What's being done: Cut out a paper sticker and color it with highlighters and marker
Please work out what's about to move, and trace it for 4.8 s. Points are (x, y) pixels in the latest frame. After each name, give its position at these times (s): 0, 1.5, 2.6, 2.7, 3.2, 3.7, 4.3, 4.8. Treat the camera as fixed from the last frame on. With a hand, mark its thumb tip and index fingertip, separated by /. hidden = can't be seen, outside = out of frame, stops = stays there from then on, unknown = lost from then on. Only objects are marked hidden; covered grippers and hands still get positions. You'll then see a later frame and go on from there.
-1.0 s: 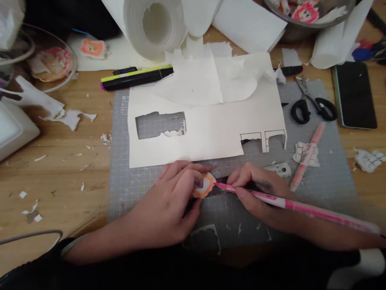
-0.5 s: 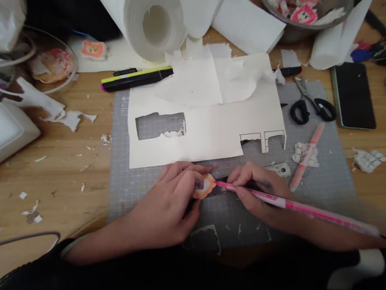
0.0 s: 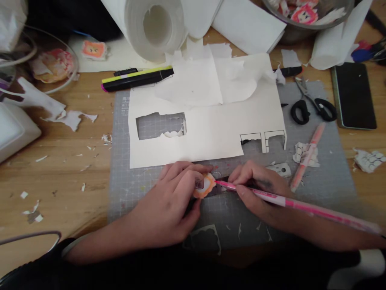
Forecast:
left hand: (192, 199)/(202, 194) (202, 193)/(202, 193) (195, 193)/(204, 195) (196, 192)/(204, 194) (194, 196)/(204, 195) (194, 198)/(205, 195) (204, 200)/(201, 190) (196, 193)/(199, 193)
right hand: (235, 188)/(242, 192) (234, 194)/(240, 197) (233, 189)/(237, 193) (233, 195)/(238, 200) (234, 195)/(236, 199) (233, 191)/(236, 195) (234, 189)/(236, 194) (234, 193)/(235, 195)

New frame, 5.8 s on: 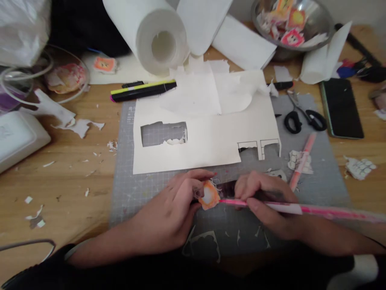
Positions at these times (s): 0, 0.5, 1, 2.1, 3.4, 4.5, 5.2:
bright pink highlighter: (296, 209) (255, 185) (299, 149) (289, 140) stops
yellow highlighter: (144, 86) (144, 86) (144, 86) (144, 86) (144, 86) (140, 76) (268, 210)
torn white tissue sheet: (209, 91) (209, 91) (209, 91) (209, 91) (209, 91) (227, 97) (220, 125)
left hand: (196, 202)/(205, 202) (208, 221)/(205, 207) (198, 219)/(211, 219) (202, 221)/(211, 215) (206, 223)/(198, 207) (195, 202)/(188, 200) (195, 207)/(201, 206)
right hand: (244, 198)/(247, 205) (257, 171)/(238, 168) (291, 137)/(283, 135) (286, 154)/(237, 160) (151, 90)/(155, 83) (149, 79)/(158, 79) (223, 208)/(218, 204)

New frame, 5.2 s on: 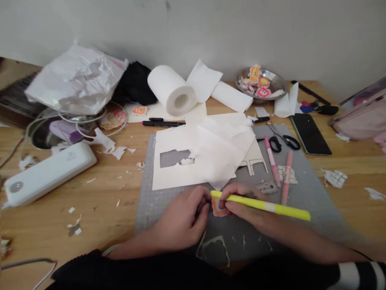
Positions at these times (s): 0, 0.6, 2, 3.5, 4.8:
yellow highlighter: (261, 205) (268, 217) (260, 231) (253, 208) (255, 226)
left hand: (206, 206)/(211, 206) (228, 228)/(217, 239) (220, 219)/(222, 211) (221, 221)/(206, 212) (211, 211)/(208, 208)
right hand: (227, 202)/(224, 201) (235, 218)/(234, 230) (224, 212)/(222, 226) (226, 195)/(225, 186) (219, 212)/(222, 213)

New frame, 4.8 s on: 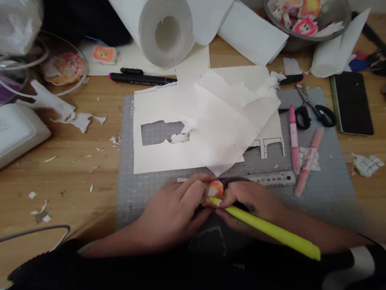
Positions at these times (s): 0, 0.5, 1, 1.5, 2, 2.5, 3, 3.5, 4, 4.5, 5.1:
yellow highlighter: (264, 226) (265, 224) (265, 221) (272, 221) (275, 224) (277, 224) (277, 224) (271, 226) (264, 230) (262, 228) (266, 231)
right hand: (219, 206)/(223, 209) (219, 202)/(222, 207) (220, 205)/(221, 207) (225, 201)/(227, 205) (227, 203)/(229, 205) (228, 202)/(232, 206) (227, 203)/(232, 205) (224, 207)/(225, 208) (219, 212)/(218, 211) (218, 216)/(215, 212) (221, 214)/(220, 213)

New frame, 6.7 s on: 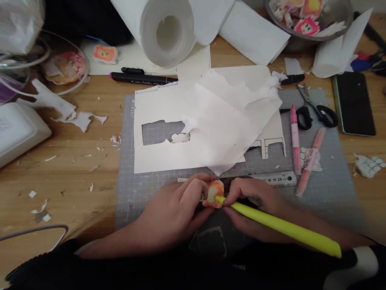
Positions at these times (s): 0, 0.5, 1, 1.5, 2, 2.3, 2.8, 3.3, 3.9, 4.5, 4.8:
yellow highlighter: (278, 225) (271, 214) (264, 219) (275, 207) (257, 215) (253, 217) (258, 218) (249, 216) (277, 214) (278, 214) (247, 212)
left hand: (210, 203)/(206, 198) (210, 205)/(206, 200) (209, 204)/(207, 198) (211, 206)/(208, 196) (217, 216)/(204, 201) (220, 216)/(203, 201) (213, 208)/(209, 198) stops
right hand: (228, 206)/(229, 209) (223, 205)/(215, 200) (219, 212)/(212, 207) (226, 200)/(219, 198) (222, 204)/(221, 194) (220, 204)/(218, 198) (225, 200)/(224, 195) (221, 200)/(220, 199) (242, 182)/(252, 188) (244, 183)/(255, 189) (220, 194)/(223, 193)

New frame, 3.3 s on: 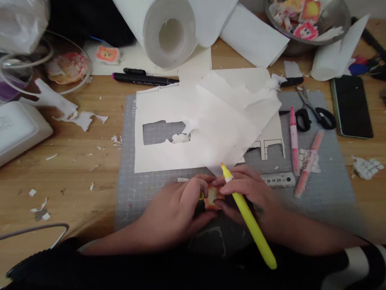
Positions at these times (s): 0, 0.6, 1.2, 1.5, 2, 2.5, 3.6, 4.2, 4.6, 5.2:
yellow highlighter: (249, 216) (276, 213) (276, 213) (247, 212) (260, 215) hidden (268, 238) (268, 228) stops
left hand: (213, 208)/(209, 197) (213, 209)/(209, 196) (214, 210)/(208, 197) (215, 210)/(209, 196) (214, 210)/(209, 196) (214, 208)/(208, 196) (211, 207)/(210, 196) (211, 207)/(211, 196) (210, 206)/(211, 198) (203, 206)/(209, 202)
right hand: (220, 200)/(220, 199) (241, 182)/(251, 188) (244, 183)/(254, 189) (220, 195)/(223, 193) (227, 189)/(231, 187) unknown

